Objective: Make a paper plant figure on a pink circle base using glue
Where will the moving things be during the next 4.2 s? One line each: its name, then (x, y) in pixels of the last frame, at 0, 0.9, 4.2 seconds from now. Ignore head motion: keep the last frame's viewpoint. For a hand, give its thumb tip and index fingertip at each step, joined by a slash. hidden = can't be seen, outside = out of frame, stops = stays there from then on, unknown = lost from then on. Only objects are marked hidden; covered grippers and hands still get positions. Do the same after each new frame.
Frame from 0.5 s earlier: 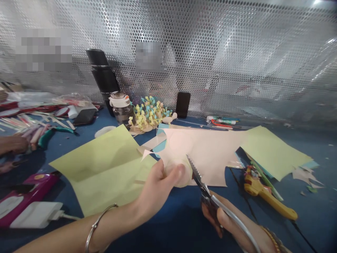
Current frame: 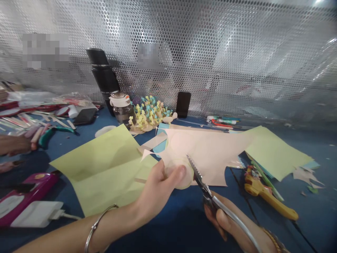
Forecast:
metal pinking shears: (210, 197) (212, 197) (232, 174)
pale pink paper sheet with cutouts: (204, 153) (200, 152) (173, 142)
left hand: (186, 164)/(186, 160) (185, 163)/(186, 168) (182, 169)/(186, 167)
right hand: (217, 215)/(213, 222) (218, 215)/(216, 220) (204, 178)/(210, 174)

